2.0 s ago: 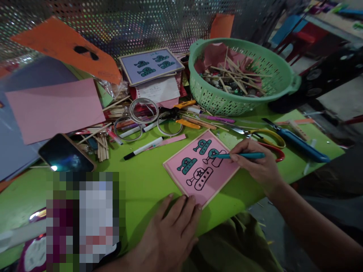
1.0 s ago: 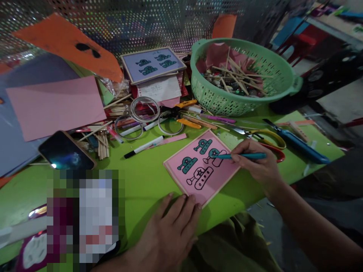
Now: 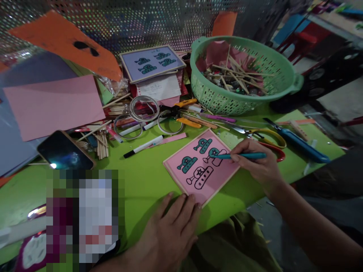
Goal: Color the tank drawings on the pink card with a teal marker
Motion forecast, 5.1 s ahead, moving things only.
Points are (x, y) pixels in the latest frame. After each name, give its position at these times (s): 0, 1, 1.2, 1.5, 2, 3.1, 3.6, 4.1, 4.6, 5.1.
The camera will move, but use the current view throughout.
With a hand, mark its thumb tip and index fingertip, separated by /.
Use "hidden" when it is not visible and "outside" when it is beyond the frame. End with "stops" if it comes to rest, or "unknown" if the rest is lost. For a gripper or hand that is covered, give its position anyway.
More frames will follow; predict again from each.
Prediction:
teal marker: (242, 156) (241, 155) (242, 155) (242, 155) (243, 154) (262, 143) (270, 127) (319, 114) (304, 110) (295, 115)
left hand: (198, 235)/(201, 205) (198, 235)/(201, 205) (197, 235)/(200, 205) (198, 236)/(201, 206) (196, 234)/(201, 205) (203, 236)/(211, 208) (262, 216)/(265, 192) (272, 233)/(283, 217) (267, 230)/(276, 202) (266, 235)/(277, 207)
right hand: (230, 155)/(233, 157) (228, 154)/(232, 156) (228, 153)/(234, 156) (228, 153)/(234, 156) (230, 152)/(236, 154) (250, 144)/(248, 141) (242, 132)/(244, 120) (266, 122)/(285, 105) (249, 122)/(273, 105) (241, 126)/(265, 110)

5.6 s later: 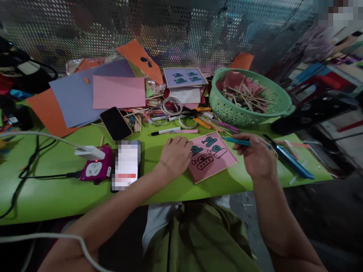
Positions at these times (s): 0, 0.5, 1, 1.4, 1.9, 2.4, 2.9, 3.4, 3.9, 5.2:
teal marker: (238, 141) (236, 151) (233, 151) stops
left hand: (191, 151)/(191, 148) (201, 191)/(204, 183) (198, 200)/(204, 187) stops
right hand: (248, 137)/(237, 138) (226, 149)/(231, 151) (222, 149)/(227, 152) stops

